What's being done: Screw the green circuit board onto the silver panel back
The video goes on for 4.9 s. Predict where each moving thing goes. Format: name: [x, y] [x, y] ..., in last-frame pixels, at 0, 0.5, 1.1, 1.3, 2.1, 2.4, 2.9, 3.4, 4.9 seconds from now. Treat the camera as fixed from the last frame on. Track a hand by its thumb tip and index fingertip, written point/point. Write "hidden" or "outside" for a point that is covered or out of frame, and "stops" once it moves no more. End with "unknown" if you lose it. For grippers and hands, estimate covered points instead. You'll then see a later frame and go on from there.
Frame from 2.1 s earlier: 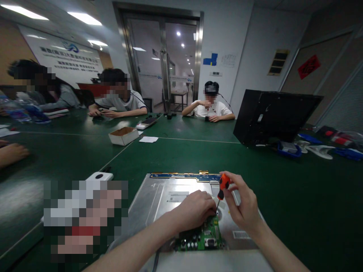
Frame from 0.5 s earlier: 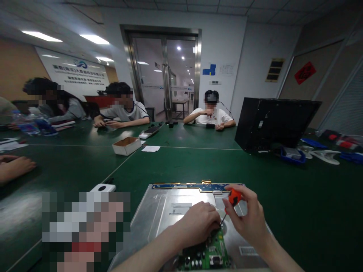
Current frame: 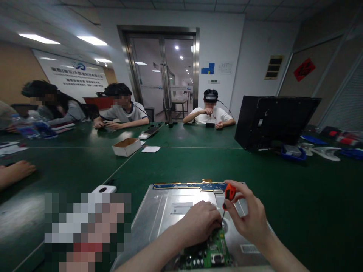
right hand: [228, 199]/[228, 185] [229, 199]/[228, 187] [227, 200]/[231, 191] [229, 200]/[226, 189] [226, 204]/[223, 192] [225, 204]/[225, 191] [227, 202]/[225, 188] [229, 203]/[225, 186] [230, 204]/[227, 186]

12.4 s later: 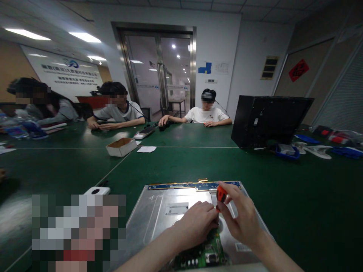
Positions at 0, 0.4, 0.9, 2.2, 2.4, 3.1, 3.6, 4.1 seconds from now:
right hand: [223, 202]/[218, 185] [225, 202]/[221, 184] [222, 202]/[220, 185] [223, 203]/[221, 189] [224, 203]/[223, 189] [219, 201]/[221, 189] [222, 202]/[222, 187] [227, 204]/[228, 187]

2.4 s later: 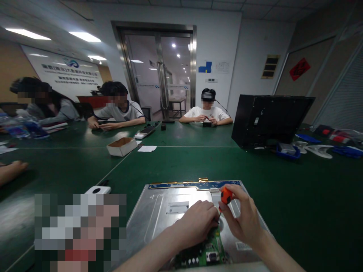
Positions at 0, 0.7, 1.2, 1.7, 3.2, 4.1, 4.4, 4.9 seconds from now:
orange and black screwdriver: [225, 200] [223, 200] [224, 200] [227, 200] [228, 200] [235, 200] [214, 195] [189, 192]
left hand: [215, 224]/[216, 221] [214, 223]/[217, 221] [216, 223]/[218, 222] [214, 224]/[219, 223] [177, 210]/[181, 213] [174, 213]/[179, 217] [175, 213]/[179, 214] [178, 228]/[182, 228]
right hand: [225, 202]/[224, 188] [220, 200]/[221, 188] [223, 202]/[223, 187] [228, 203]/[228, 186] [228, 201]/[228, 187] [233, 201]/[233, 186] [212, 193]/[219, 181] [184, 193]/[185, 181]

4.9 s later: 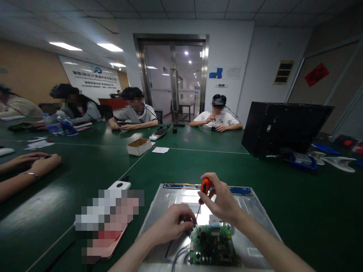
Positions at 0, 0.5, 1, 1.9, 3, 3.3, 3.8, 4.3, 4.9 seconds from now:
orange and black screwdriver: [204, 192] [203, 193] [201, 195] [195, 200] [201, 197] [201, 196] [222, 191] [264, 212] [273, 227]
left hand: [191, 226]/[195, 226] [191, 227]/[195, 229] [191, 228]/[193, 227] [190, 229]/[193, 226] [191, 228]/[193, 227] [190, 227]/[193, 225] [192, 212]/[193, 209] [199, 218]/[201, 222] [230, 264]/[236, 263]
right hand: [199, 193]/[200, 181] [200, 195]/[199, 185] [198, 198]/[197, 187] [194, 205]/[186, 192] [193, 199]/[195, 190] [193, 199]/[196, 189] [215, 190]/[219, 183] [260, 205]/[266, 197] [271, 218]/[277, 208]

